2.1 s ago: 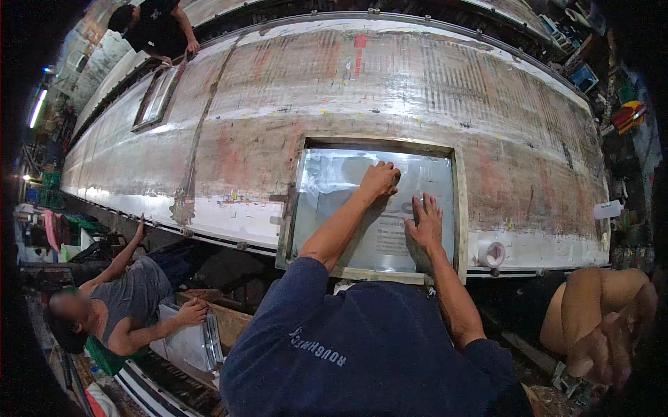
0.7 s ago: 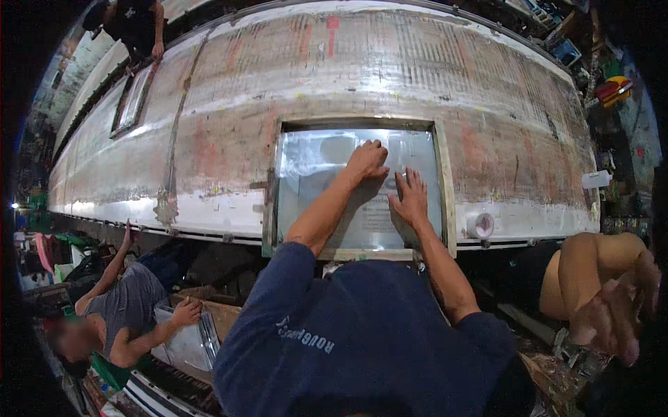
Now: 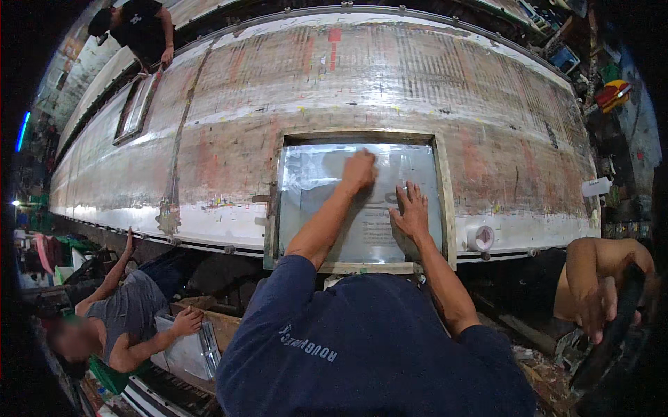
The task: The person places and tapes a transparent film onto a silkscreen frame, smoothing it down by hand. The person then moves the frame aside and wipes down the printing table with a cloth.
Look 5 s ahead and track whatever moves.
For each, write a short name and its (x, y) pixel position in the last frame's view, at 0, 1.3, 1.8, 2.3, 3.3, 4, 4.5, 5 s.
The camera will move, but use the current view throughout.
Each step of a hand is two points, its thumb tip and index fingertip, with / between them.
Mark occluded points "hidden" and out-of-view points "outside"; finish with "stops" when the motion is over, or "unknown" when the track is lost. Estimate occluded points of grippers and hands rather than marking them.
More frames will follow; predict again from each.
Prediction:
wooden silkscreen frame: (360, 202) (445, 65) (483, 135) (452, 97) (566, 112) (645, 167) (638, 215) (604, 237)
roll of clear tape: (481, 238) (481, 238) (481, 238) (481, 238) (570, 219) (611, 231) hidden hidden
left hand: (375, 171)/(370, 161) (299, 16)/(294, 18) (397, 124)/(378, 119) (418, 160)/(410, 157) (537, 153)/(534, 151) (624, 163)/(617, 158) (638, 202)/(635, 191) (615, 222)/(612, 221)
right hand: (392, 211)/(400, 187) (601, 150)/(626, 154) (518, 172)/(506, 183) (483, 219)/(481, 208) (565, 224)/(566, 222) unknown

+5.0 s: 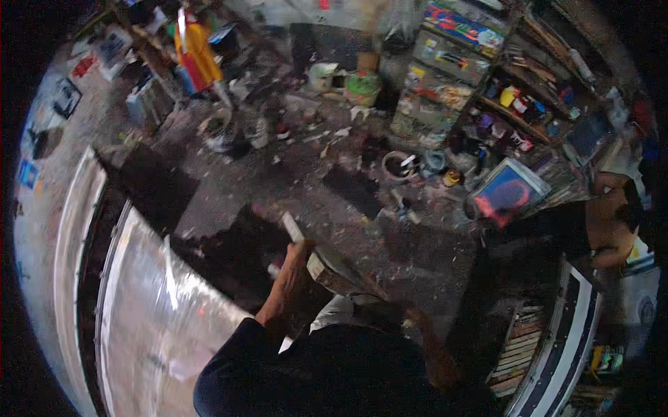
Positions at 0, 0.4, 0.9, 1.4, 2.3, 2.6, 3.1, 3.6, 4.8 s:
wooden silkscreen frame: (336, 269) (327, 189) (269, 125) (182, 112) (194, 105) (209, 108) (201, 106) hidden hidden
metal ruler: (170, 273) (170, 273) (170, 273) (170, 273) (170, 273) (170, 273) (170, 273) (170, 273) (143, 292)
left hand: (314, 243)/(312, 246) (283, 153)/(285, 158) (264, 200)/(257, 210) (234, 179)/(234, 187) (173, 175)/(178, 179) (172, 168)/(174, 175) (157, 158)/(160, 164) (153, 176)/(156, 180) (139, 260)/(141, 258)
right hand: (404, 300)/(405, 307) (382, 216)/(390, 222) (304, 117)/(315, 128) (200, 88)/(211, 94) (199, 96)/(209, 99) (214, 96)/(221, 96) (201, 112)/(207, 109) (156, 158)/(163, 159) (119, 271)/(126, 274)

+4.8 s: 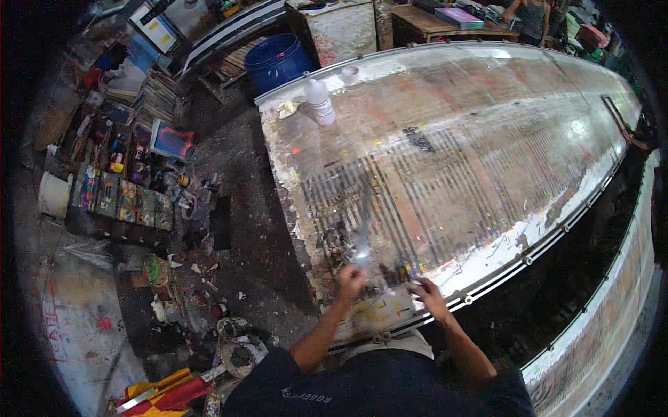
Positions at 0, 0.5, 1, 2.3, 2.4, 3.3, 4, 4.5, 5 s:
metal ruler: (364, 217) (402, 128) (381, 104) stops
transparent film sheet: (371, 271) (348, 234) (344, 238) (287, 287) (283, 290) (234, 259) (239, 165) (241, 119) (304, 109)
left hand: (364, 274)/(362, 276) (310, 196)/(292, 200) (319, 192)/(312, 197) (263, 317)/(269, 312) (259, 316)/(267, 311) (243, 273)/(245, 267) (237, 162)/(242, 158) (230, 124)/(243, 113) (259, 90)/(261, 89)
right hand: (414, 286)/(413, 281) (392, 142)/(391, 143) (363, 286)/(360, 287) (350, 287)/(348, 279) (344, 294)/(343, 287) (227, 263)/(235, 265) (243, 153)/(246, 154) (256, 108)/(262, 106) (304, 114)/(307, 114)

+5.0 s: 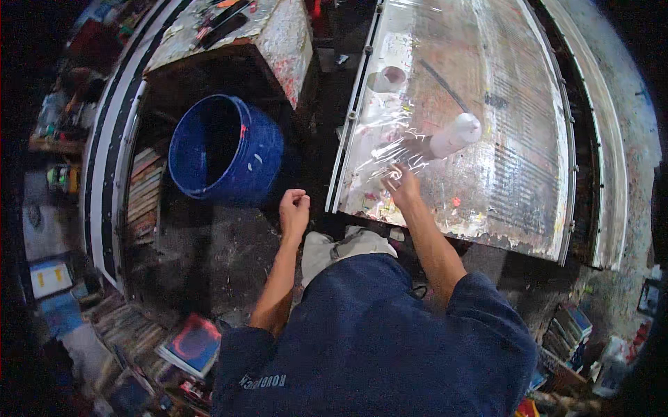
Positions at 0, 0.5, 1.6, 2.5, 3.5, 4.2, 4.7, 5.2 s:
transparent film sheet: (391, 158) (421, 129) (391, 182) (385, 164) (276, 128) (270, 142) (277, 133) (287, 118)
pale yellow cloth: (390, 177) (394, 176) (377, 179) (406, 217) (376, 166) (366, 187) (379, 149) (338, 243)
left hand: (309, 196)/(307, 192) (379, 187)/(386, 176) (344, 174)/(351, 164) (365, 125)/(369, 122) (254, 125)/(258, 124) (247, 140)/(252, 137) (262, 127)/(265, 126) (270, 111)/(274, 111)
right hand: (408, 163)/(401, 160) (447, 138)/(461, 120) (393, 211)/(389, 220) (412, 230)/(416, 223) (380, 187)/(383, 177) (364, 204)/(366, 197) (390, 149)/(392, 148) (347, 246)/(349, 245)

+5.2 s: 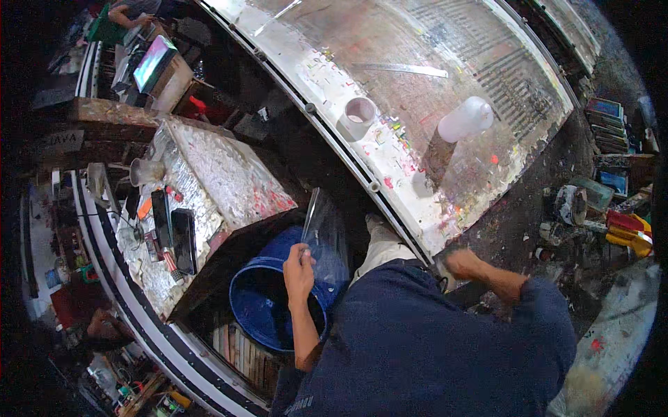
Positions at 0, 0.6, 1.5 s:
transparent film sheet: (325, 242) (309, 237) (326, 259)
pale yellow cloth: (445, 271) (359, 137) (129, 290)
left hand: (307, 252)/(308, 247) (297, 254)/(296, 250) (324, 273)/(321, 267)
right hand: (451, 266)/(451, 262) (373, 129)/(370, 122) (106, 289)/(102, 274)

